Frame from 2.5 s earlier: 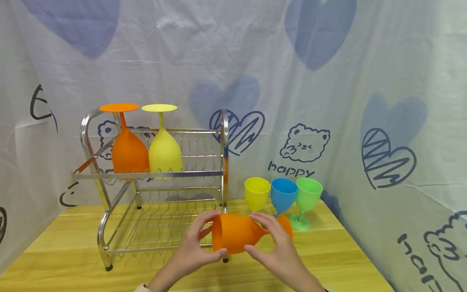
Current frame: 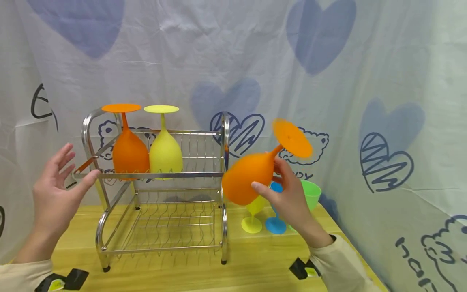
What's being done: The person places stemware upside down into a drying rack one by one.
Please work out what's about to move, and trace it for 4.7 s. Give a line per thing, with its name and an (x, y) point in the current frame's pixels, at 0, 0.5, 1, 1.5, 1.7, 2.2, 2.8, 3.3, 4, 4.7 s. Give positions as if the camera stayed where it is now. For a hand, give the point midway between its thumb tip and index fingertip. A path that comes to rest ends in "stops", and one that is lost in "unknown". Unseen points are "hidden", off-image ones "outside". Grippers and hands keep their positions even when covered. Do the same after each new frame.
orange plastic goblet: (255, 173) (241, 151) (217, 139) (201, 133) (198, 134) (197, 140) (198, 147) stops
left hand: (92, 157) (95, 155) (98, 156) (97, 156) (98, 156) (99, 156) (99, 157) (98, 157) (96, 164) (77, 175)
right hand: (256, 168) (241, 145) (219, 133) (202, 128) (199, 131) (196, 139) (197, 146) (201, 143) (229, 120) (303, 157)

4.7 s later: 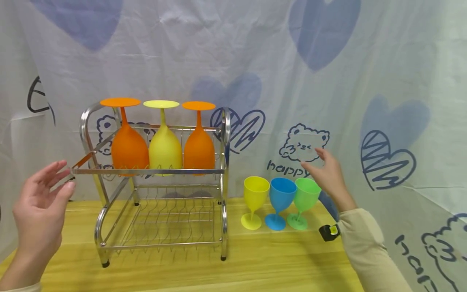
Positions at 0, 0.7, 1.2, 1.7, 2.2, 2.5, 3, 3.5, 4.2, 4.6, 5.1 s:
green plastic goblet: (305, 198) (305, 198) (305, 197) (306, 199) (310, 196) (297, 197) (272, 210) (246, 228) (240, 237) (238, 227) (235, 217)
left hand: (75, 171) (112, 198) (147, 212) (155, 214) (163, 214) (172, 212) (200, 214) (226, 220) (229, 230) (218, 222) (209, 215)
right hand: (304, 154) (306, 181) (302, 192) (305, 194) (309, 191) (296, 191) (269, 205) (242, 225) (234, 233) (240, 233) (245, 216)

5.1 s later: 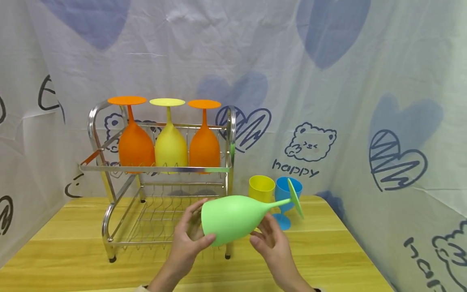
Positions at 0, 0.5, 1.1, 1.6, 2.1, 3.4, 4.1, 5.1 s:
green plastic goblet: (240, 216) (243, 220) (240, 222) (232, 224) (205, 225) (137, 215) stops
left hand: (213, 213) (217, 215) (188, 211) (115, 203) (112, 209) (113, 211) (113, 212) (108, 214)
right hand: (250, 215) (243, 212) (240, 215) (230, 218) (204, 222) (140, 213) (140, 214) (158, 221)

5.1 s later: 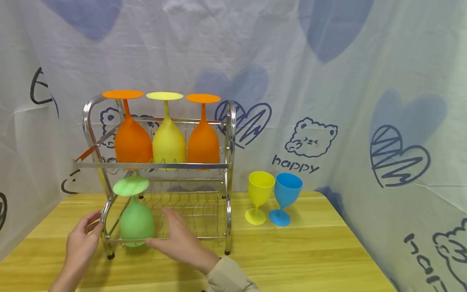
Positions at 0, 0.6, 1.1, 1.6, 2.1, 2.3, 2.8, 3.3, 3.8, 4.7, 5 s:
blue plastic goblet: (286, 194) (286, 194) (286, 194) (286, 194) (290, 196) (292, 196) (281, 201) (250, 221) (232, 245) (226, 230) (221, 221)
left hand: (106, 211) (117, 224) (160, 221) (176, 218) (181, 218) (183, 217) (188, 214) (205, 215) (221, 227) (204, 217) (195, 212)
right hand: (157, 218) (219, 215) (280, 185) (288, 187) (290, 189) (292, 189) (280, 191) (247, 207) (228, 231) (235, 226) (233, 229)

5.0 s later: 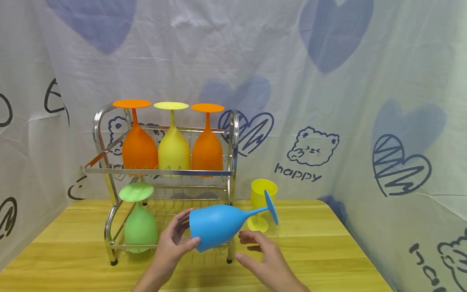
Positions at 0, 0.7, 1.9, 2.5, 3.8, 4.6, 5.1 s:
blue plastic goblet: (224, 224) (229, 226) (221, 229) (197, 218) (175, 219) stops
left hand: (198, 218) (202, 220) (97, 216) (113, 218) stops
right hand: (235, 235) (237, 216) (224, 219) (200, 207) (176, 211) (175, 211) (186, 210)

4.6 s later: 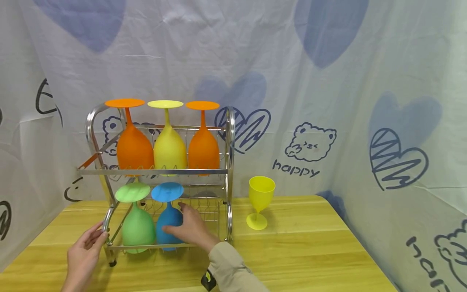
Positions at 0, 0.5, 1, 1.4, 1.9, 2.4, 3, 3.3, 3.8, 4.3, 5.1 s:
bright yellow plastic goblet: (260, 197) (260, 197) (260, 197) (260, 197) (260, 195) (260, 198) (258, 205) (249, 215) (234, 231) (234, 242) (232, 249)
left hand: (111, 221) (111, 221) (100, 222) (102, 215) (113, 212) (131, 214) (156, 215) (176, 218) (205, 221) (226, 231) (224, 237)
right hand: (172, 211) (184, 209) (236, 194) (265, 187) (262, 190) (262, 192) (259, 199) (249, 208) (234, 226) (232, 236) (229, 242)

